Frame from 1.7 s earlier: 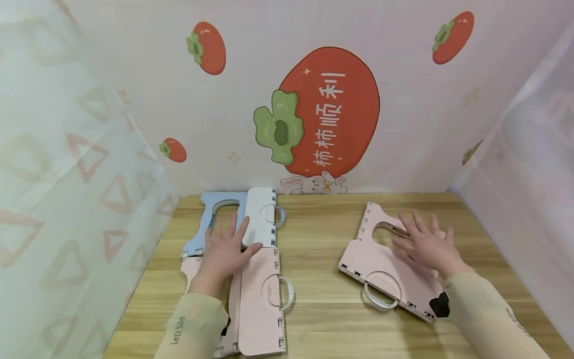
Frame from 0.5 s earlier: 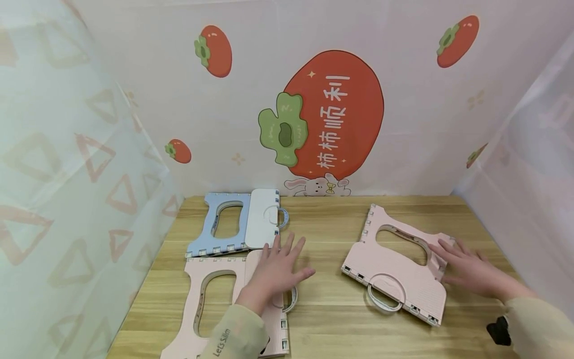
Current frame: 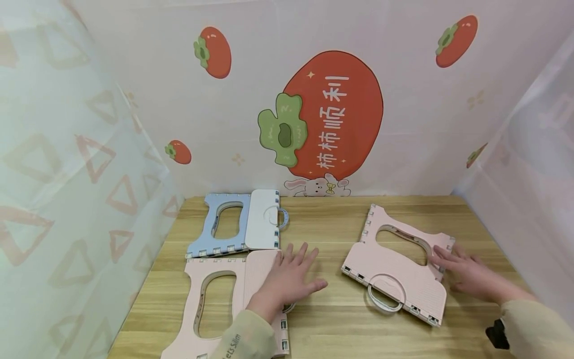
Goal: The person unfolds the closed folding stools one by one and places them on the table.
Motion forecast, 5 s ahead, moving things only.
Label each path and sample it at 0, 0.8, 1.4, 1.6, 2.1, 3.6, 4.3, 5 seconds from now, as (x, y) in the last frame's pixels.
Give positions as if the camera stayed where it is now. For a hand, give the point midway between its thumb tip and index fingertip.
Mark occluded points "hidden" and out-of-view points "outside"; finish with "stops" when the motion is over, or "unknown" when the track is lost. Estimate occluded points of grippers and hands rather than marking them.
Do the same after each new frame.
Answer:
pink and white folding stool: (399, 264) (398, 264) (387, 260) (384, 260) (379, 260) (372, 260) stops
left hand: (317, 265) (327, 280) (333, 278) (334, 277) (337, 276) (320, 267) stops
right hand: (434, 270) (429, 272) (413, 274) (410, 274) (402, 279) (395, 291) (391, 291) (390, 290)

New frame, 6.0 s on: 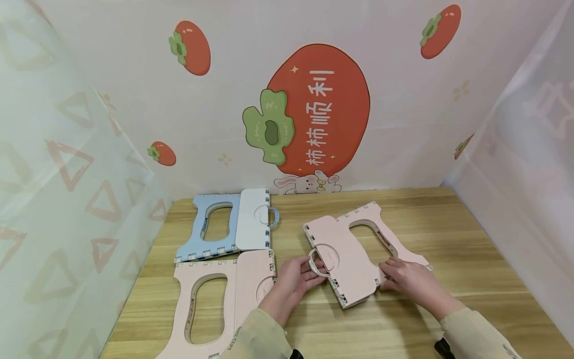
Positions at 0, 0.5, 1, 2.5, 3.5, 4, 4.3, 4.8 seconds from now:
pink and white folding stool: (361, 252) (361, 251) (361, 250) (363, 247) (362, 244) (363, 243) stops
left hand: (309, 259) (309, 254) (310, 250) (316, 245) (315, 237) (316, 228) (317, 225) (318, 220)
right hand: (378, 281) (376, 276) (377, 274) (380, 271) stops

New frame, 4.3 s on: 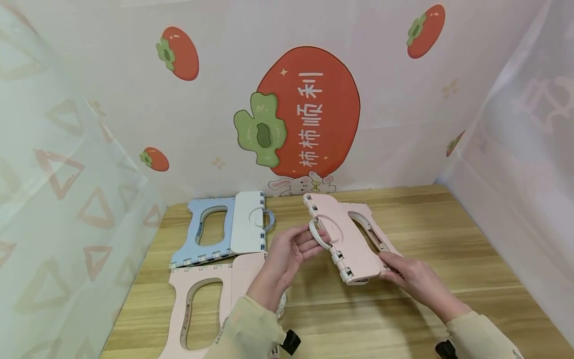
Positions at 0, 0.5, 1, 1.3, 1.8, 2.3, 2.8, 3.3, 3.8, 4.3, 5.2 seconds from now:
pink and white folding stool: (356, 240) (355, 238) (353, 235) (351, 233) (350, 230) (348, 230) (345, 230) stops
left hand: (310, 226) (310, 221) (312, 213) (314, 208) (316, 198) (316, 192) (320, 187) (326, 184) (337, 185) (329, 187) (319, 229)
right hand: (375, 267) (374, 266) (371, 265) (369, 264) (366, 262) (361, 259) (353, 263) (342, 268) (340, 272) stops

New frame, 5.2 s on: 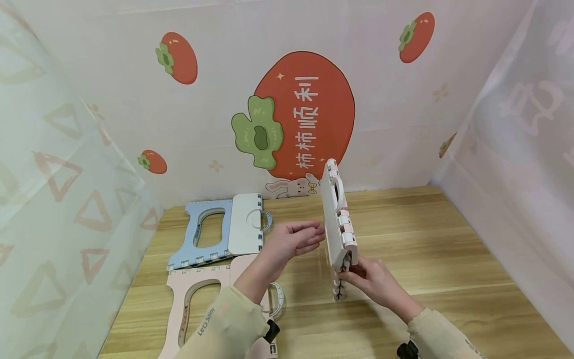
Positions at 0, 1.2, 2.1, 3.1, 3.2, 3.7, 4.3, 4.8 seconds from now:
left hand: (315, 228) (334, 257) (342, 265) (340, 269) (339, 269) (337, 268) (333, 267) (330, 268)

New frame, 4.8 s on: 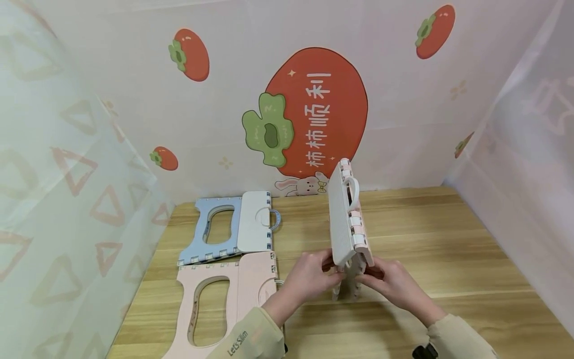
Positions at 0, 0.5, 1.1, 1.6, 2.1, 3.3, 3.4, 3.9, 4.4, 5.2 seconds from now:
right hand: (351, 272) (358, 271) (363, 269) (367, 268) (370, 266) (377, 266) (378, 266) (379, 266) (380, 266) (383, 264)

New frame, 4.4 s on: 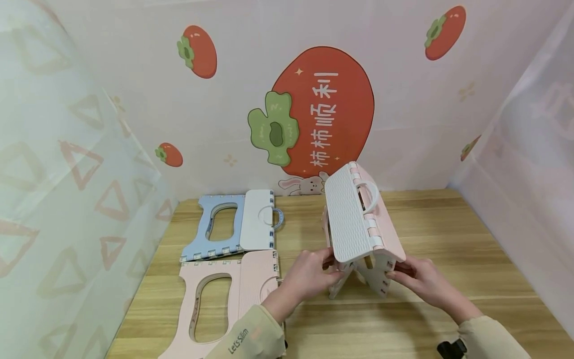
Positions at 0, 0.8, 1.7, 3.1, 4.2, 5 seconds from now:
right hand: (384, 268) (387, 266) (391, 265) (395, 266) stops

